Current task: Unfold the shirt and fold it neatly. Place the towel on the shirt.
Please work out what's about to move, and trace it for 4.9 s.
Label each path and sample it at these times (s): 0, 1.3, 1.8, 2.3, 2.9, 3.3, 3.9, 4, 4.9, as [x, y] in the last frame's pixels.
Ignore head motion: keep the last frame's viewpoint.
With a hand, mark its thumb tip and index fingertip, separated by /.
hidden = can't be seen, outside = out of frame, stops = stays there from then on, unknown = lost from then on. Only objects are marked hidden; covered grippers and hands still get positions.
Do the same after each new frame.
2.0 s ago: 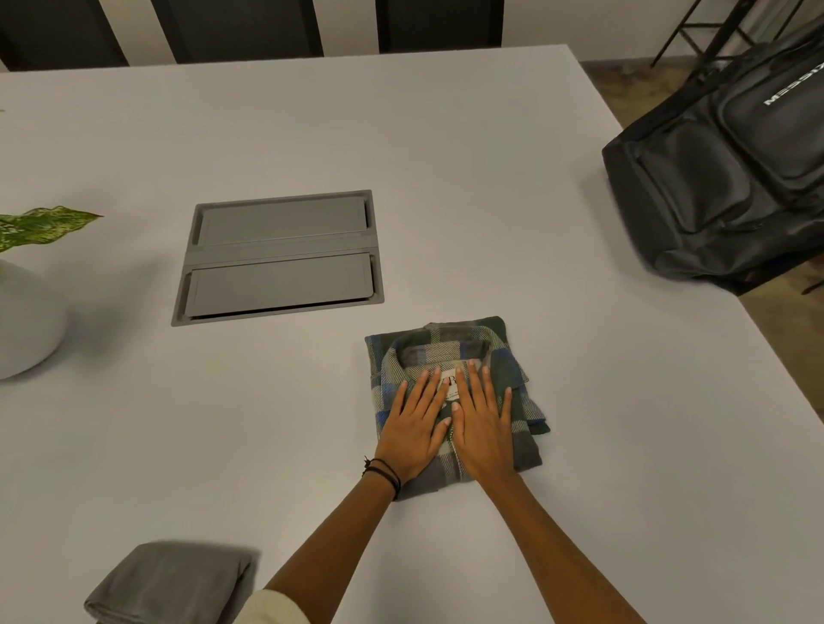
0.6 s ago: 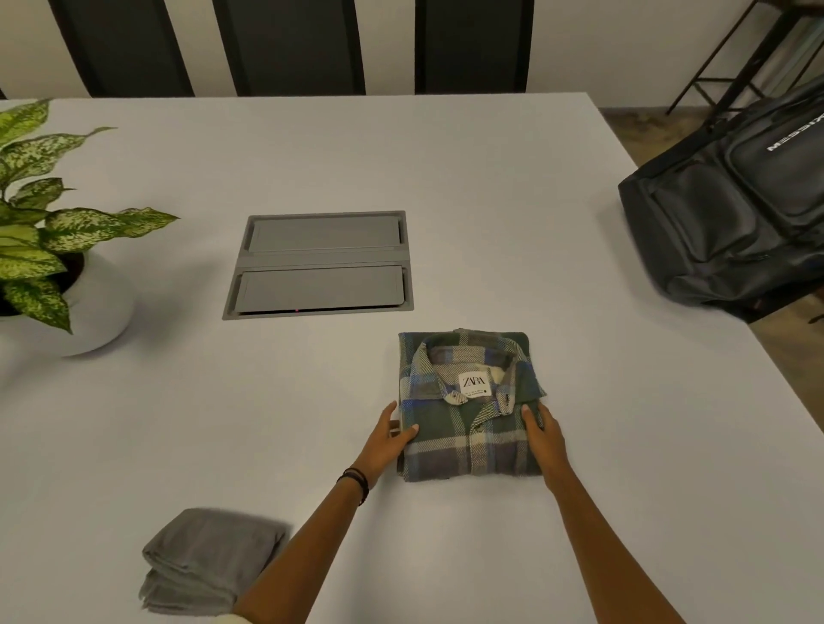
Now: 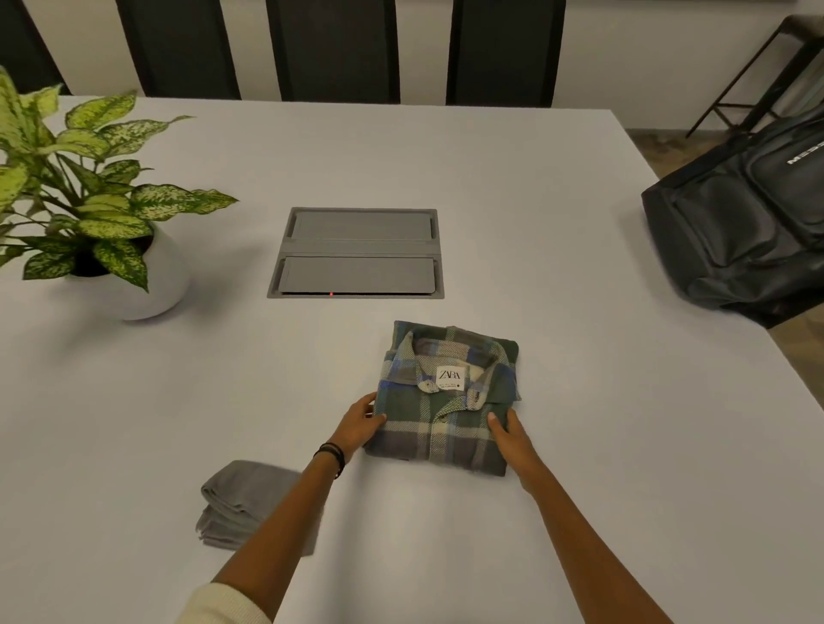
green plaid shirt: [445, 398] [371, 406] stops
folded gray towel: [255, 508] [262, 501] [273, 508] [252, 495] [354, 401] [360, 406] [361, 411] [361, 411] [340, 393]
left hand: [385, 413]/[383, 394] [230, 479]/[225, 480] [233, 496]/[231, 512] [228, 468]/[236, 461] [344, 377]/[337, 339] [357, 407]/[349, 358] [355, 410]/[347, 369] [357, 400]/[354, 367] [533, 369]/[532, 351]
right hand: [486, 411]/[498, 403] [302, 529]/[271, 495] [322, 537]/[287, 514] [259, 495]/[270, 439] [352, 394]/[380, 372] [360, 399]/[388, 370] [361, 422]/[376, 381] [363, 410]/[373, 382] [613, 361]/[598, 350]

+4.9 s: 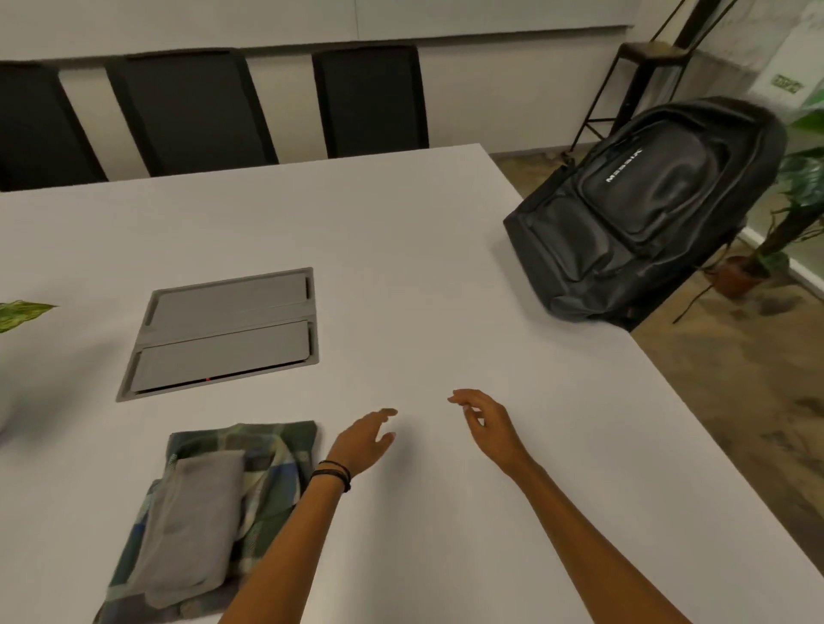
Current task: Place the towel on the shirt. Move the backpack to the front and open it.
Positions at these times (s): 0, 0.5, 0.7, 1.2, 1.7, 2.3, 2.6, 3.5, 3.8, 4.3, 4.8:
black backpack: [637, 212] [637, 212] [637, 212] [621, 223] [603, 225] [566, 249] [548, 250] [493, 258] [473, 266] [437, 284] [453, 345]
left hand: [393, 431]/[395, 410] [458, 409]/[455, 389] [505, 363]/[501, 347] [641, 272]/[645, 249] [655, 261]/[648, 217] [582, 216]/[579, 204] [554, 207]/[542, 204] [451, 207]/[442, 204] [416, 211]/[410, 207] [349, 232]/[350, 226] [337, 346]/[348, 328]
right hand: [467, 408]/[448, 401] [620, 340]/[611, 325] [669, 291]/[672, 269] [706, 202]/[760, 200] [684, 199]/[689, 213] [591, 197]/[591, 210] [709, 193]/[717, 172] [596, 139]/[596, 143] [588, 123]/[576, 140] [565, 156]/[535, 169] [602, 272]/[580, 301]

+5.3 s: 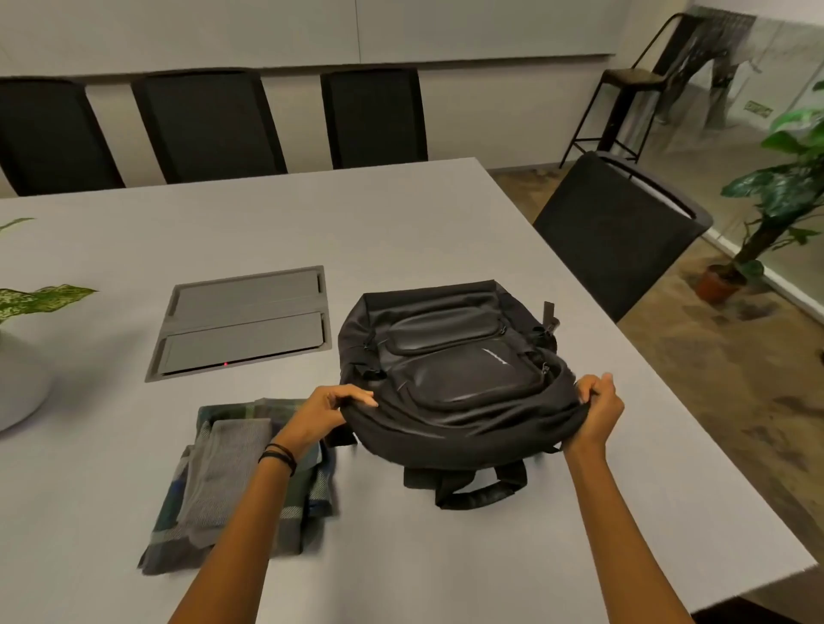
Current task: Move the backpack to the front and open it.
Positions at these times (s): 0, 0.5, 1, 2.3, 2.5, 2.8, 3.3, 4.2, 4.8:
black backpack: [455, 380] [451, 432] stops
left hand: [349, 421]/[377, 407] [351, 490]/[382, 484] [382, 480]/[406, 482] [543, 458]/[534, 472] [543, 456]/[535, 470] [544, 455]/[536, 470] [548, 458]/[541, 475] [550, 447]/[539, 467] [554, 468]/[541, 473]
right hand: [598, 374]/[581, 398] [588, 476]/[573, 500] [569, 478]/[560, 452] [568, 445]/[554, 432] [554, 435]/[545, 421] [542, 426]/[538, 412] [543, 427]/[540, 433] [568, 455]/[561, 451] [541, 514]/[533, 508]

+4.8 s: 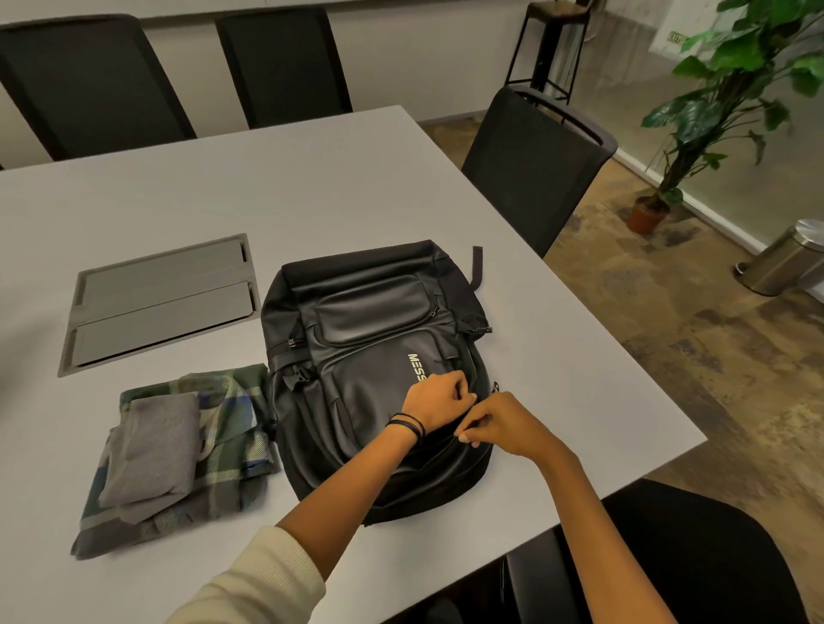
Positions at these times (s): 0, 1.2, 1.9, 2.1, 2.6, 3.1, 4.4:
left hand: [473, 391]/[461, 398] [458, 397]/[444, 404] [433, 457]/[406, 458] [424, 457]/[405, 465] [389, 463]/[374, 471] [377, 469]/[362, 478] [326, 478]/[314, 491]
right hand: [459, 433]/[453, 429] [465, 401]/[451, 383] [462, 402]/[456, 403] [464, 402]/[456, 402] [472, 405]/[462, 405] [398, 454]/[395, 451] [351, 463]/[350, 466]

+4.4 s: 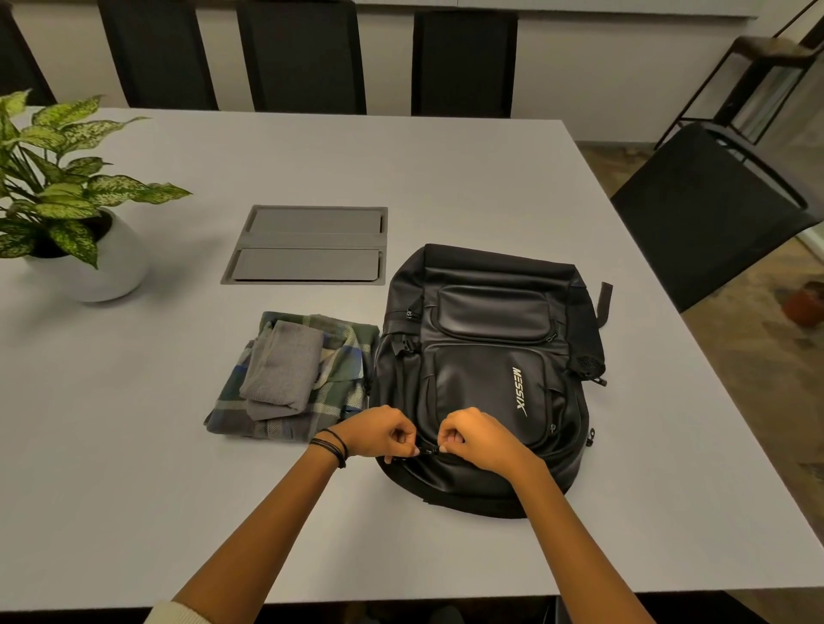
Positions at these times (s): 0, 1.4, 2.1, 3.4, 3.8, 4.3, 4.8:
left hand: [419, 446]/[408, 452] [384, 386]/[376, 391] [387, 377]/[378, 381] [388, 338]/[378, 344] [384, 339]/[376, 346] [381, 361]/[377, 362] [297, 324]/[300, 324]
right hand: [445, 442]/[442, 444] [438, 444]/[434, 446] [411, 412]/[427, 418] [423, 405]/[448, 397] [426, 405]/[453, 399] [417, 418]/[440, 414] [360, 371]/[368, 366]

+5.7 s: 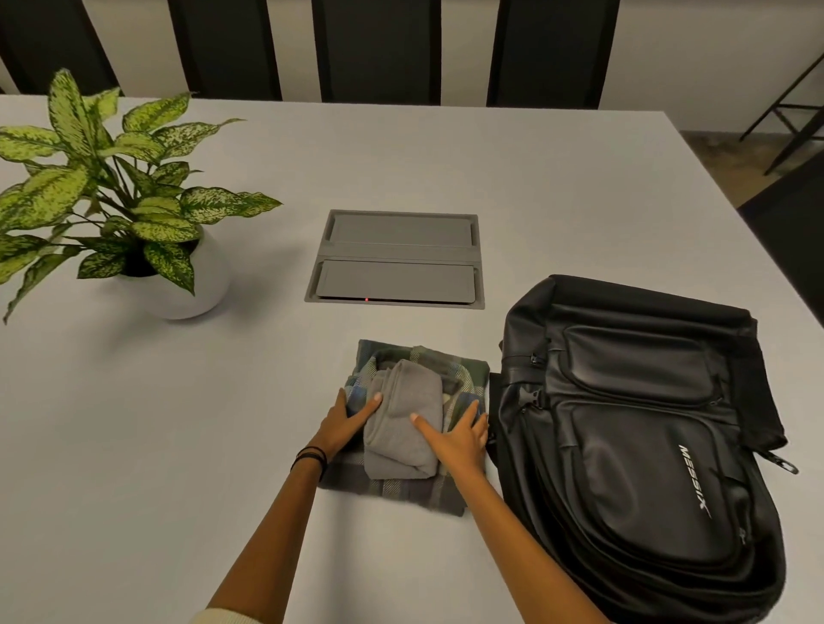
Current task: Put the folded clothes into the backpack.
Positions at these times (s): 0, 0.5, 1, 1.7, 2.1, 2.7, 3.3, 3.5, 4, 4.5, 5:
green plaid shirt: [409, 425] [408, 424] [406, 428] [412, 435] [416, 436] [416, 432] [418, 419] [415, 402] [455, 362] [691, 413] outside
folded gray towel: [403, 419] [407, 418] [403, 423] [409, 436] [407, 438] [405, 426] [408, 411] [406, 400] [451, 380] [685, 444] outside
black backpack: [637, 437] [637, 437] [637, 437] [637, 437] [637, 437] [637, 437] [637, 437] [637, 437] [637, 437] [629, 458] [606, 439]
left hand: [384, 398]/[345, 386] [400, 402]/[346, 383] [394, 409]/[340, 385] [392, 418]/[393, 430] [392, 417]/[405, 429] [375, 388]/[391, 405] [347, 417]/[352, 430] [344, 408]/[346, 408] [364, 389]/[370, 379] [552, 471]/[559, 441] [661, 604]/[656, 546]
right hand: [411, 415]/[478, 400] [415, 413]/[480, 398] [413, 413]/[489, 396] [422, 417]/[417, 362] [374, 460]/[413, 371] [374, 450]/[417, 371] [385, 417]/[428, 360] [386, 412]/[432, 350] [422, 390]/[493, 326] [629, 437]/[756, 385] outside

